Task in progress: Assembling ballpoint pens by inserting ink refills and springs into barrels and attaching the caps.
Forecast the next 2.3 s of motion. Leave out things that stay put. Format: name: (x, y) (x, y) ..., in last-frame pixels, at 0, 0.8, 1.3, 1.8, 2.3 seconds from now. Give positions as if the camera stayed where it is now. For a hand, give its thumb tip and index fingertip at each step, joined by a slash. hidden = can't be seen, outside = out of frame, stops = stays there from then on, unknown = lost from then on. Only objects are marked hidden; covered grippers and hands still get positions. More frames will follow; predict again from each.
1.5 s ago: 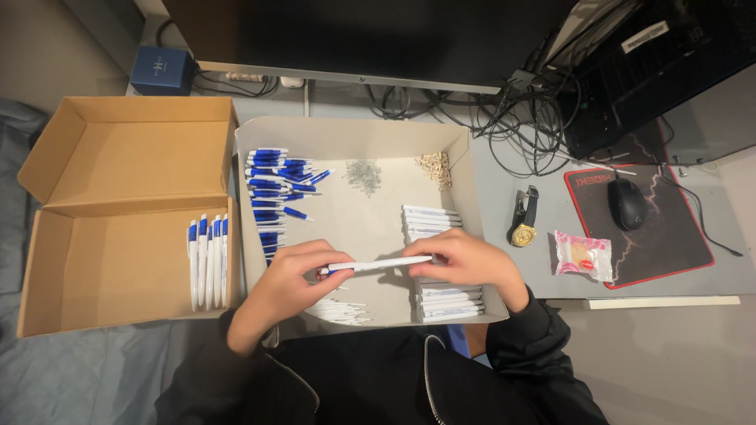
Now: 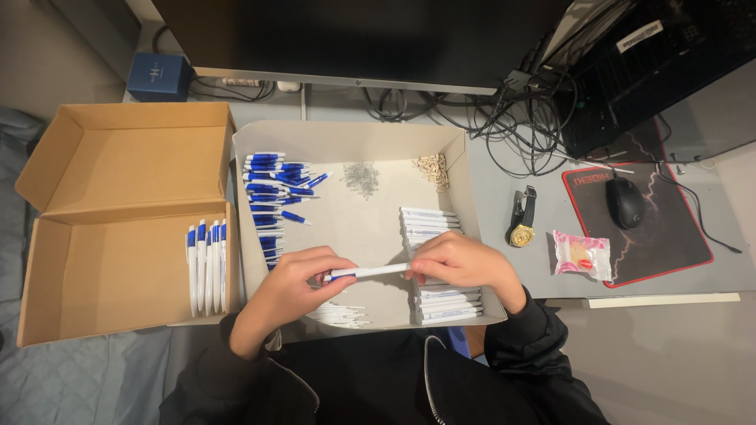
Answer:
right hand: (406, 264)/(420, 286) (408, 279)/(400, 277) (407, 276)/(402, 280) (408, 265)/(420, 288) (415, 267)/(410, 268)

